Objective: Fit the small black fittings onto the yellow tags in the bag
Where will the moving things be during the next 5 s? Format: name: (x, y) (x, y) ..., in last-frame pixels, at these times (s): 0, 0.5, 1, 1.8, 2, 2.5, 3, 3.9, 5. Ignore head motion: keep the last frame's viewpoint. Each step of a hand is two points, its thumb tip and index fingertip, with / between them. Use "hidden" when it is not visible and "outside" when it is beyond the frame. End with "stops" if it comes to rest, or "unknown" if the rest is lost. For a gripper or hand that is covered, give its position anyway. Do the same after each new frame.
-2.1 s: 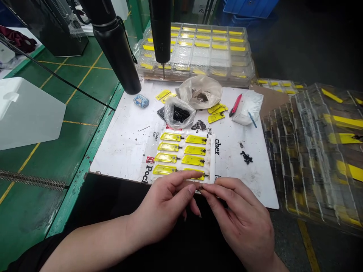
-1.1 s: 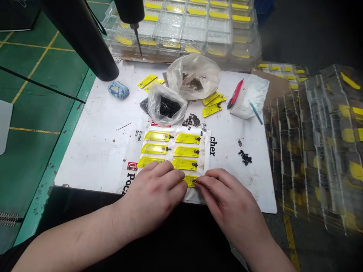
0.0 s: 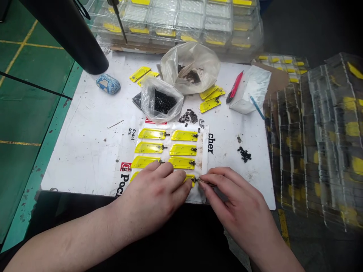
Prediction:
small black fitting: hidden hidden hidden hidden hidden hidden (192, 147) (137, 189) (151, 178)
left hand: (182, 190)/(189, 183) (181, 190)/(189, 181) (182, 191)/(189, 181) (182, 194)/(188, 182) (183, 194)/(190, 183) (140, 153)/(144, 154) (144, 160)/(149, 153) (138, 186)/(137, 197) (139, 184)/(144, 182)
right hand: (205, 182)/(200, 179) (210, 185)/(204, 180) (207, 185)/(199, 179) (202, 192)/(191, 182) (211, 184)/(204, 172) (202, 128)/(198, 127) (197, 149)/(200, 150) (154, 192)/(139, 189) (159, 179)/(154, 176)

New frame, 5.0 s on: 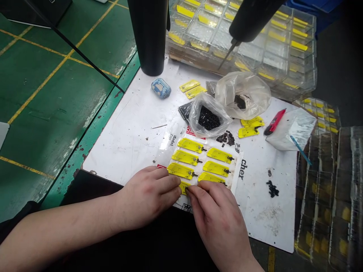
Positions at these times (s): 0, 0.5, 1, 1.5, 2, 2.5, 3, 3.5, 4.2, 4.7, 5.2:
small black fitting: hidden hidden hidden hidden hidden hidden hidden (222, 173) (205, 189) (195, 175) (191, 175)
left hand: (179, 194)/(180, 192) (180, 196)/(181, 192) (181, 197)/(187, 189) (179, 198)/(186, 190) (178, 198)/(185, 190) (177, 198)/(186, 191) (177, 204)/(189, 194) (197, 190)/(202, 185) (206, 187)/(200, 198) (187, 176)/(184, 173) (185, 178)/(181, 178)
right hand: (193, 193)/(189, 188) (194, 193)/(188, 188) (196, 194)/(189, 188) (200, 193)/(194, 190) (198, 195)/(193, 190) (227, 172)/(223, 162) (228, 148)/(225, 147) (226, 176)/(222, 174) (220, 200)/(212, 193) (203, 178)/(199, 175) (197, 176)/(193, 175)

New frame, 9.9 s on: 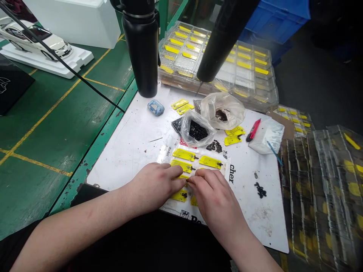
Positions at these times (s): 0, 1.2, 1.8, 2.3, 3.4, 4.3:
small black fitting: hidden hidden (206, 168) (202, 168) (200, 167) (190, 167)
left hand: (177, 186)/(182, 181) (180, 186)/(187, 180) (210, 169)/(204, 180) (205, 167)/(201, 181) (200, 164)/(192, 174) (185, 167)/(181, 170)
right hand: (193, 183)/(189, 181) (213, 148)/(211, 150) (211, 169)/(209, 169) (207, 172)/(203, 168) (200, 174)/(202, 169) (194, 167)/(192, 167)

